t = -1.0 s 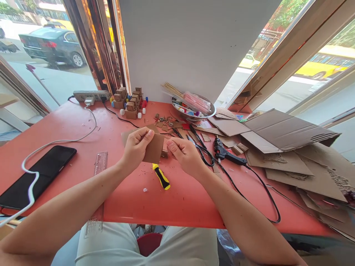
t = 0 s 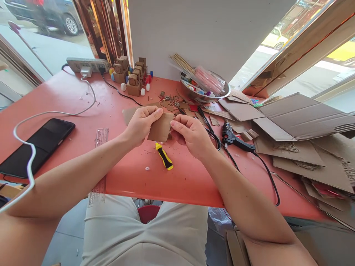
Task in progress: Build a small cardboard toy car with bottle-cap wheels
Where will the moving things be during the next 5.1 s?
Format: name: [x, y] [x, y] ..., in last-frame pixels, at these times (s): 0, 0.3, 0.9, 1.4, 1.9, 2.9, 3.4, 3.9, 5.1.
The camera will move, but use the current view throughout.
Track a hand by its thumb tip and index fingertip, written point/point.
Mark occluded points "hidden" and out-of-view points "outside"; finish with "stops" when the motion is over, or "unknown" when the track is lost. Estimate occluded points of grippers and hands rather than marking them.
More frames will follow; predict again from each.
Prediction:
small folded cardboard piece: [160, 127] [160, 127] [180, 113] [179, 113] [171, 122] [166, 125] [169, 127] [172, 125] [168, 120]
cardboard axle assembly with yellow cap wheels: [170, 135] [170, 135] [170, 135] [170, 135] [167, 133] [165, 133] [162, 131] [161, 127] [161, 123]
left hand: [171, 107]/[154, 121] [166, 108]/[151, 120] [181, 128]/[171, 123] [164, 131]/[163, 115] [162, 140]/[168, 125] [160, 134]/[164, 125] [162, 135]/[164, 126] [165, 132]/[164, 124] [167, 126]/[160, 123]
right hand: [162, 118]/[175, 130] [166, 127]/[160, 118] [175, 115]/[173, 116] [178, 114]/[176, 118] [171, 122]/[166, 127] [167, 123]/[159, 126] [174, 129]/[158, 126] [173, 128]/[161, 124] [170, 120]/[165, 122]

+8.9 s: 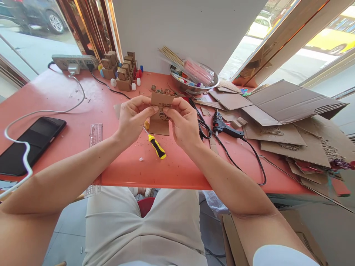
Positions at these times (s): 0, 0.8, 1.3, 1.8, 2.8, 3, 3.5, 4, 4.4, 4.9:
small folded cardboard piece: [161, 112] [164, 121] [162, 121] [154, 121] [154, 123] [156, 125] [158, 125] [152, 116] [156, 119] [157, 125]
left hand: [157, 108]/[152, 108] [169, 109]/[153, 122] [168, 111]/[158, 116] [157, 106]/[154, 115] [159, 110]/[151, 120] [161, 112]/[152, 122] [165, 111]/[149, 123] [158, 102]/[145, 116] [161, 105]/[146, 117] [167, 111]/[147, 122]
right hand: [160, 109]/[163, 107] [164, 113]/[158, 113] [156, 109]/[158, 113] [147, 115]/[161, 119] [152, 108]/[167, 125] [153, 109]/[166, 124] [155, 107]/[171, 122] [153, 106]/[169, 129] [157, 104]/[169, 125] [153, 107]/[170, 124]

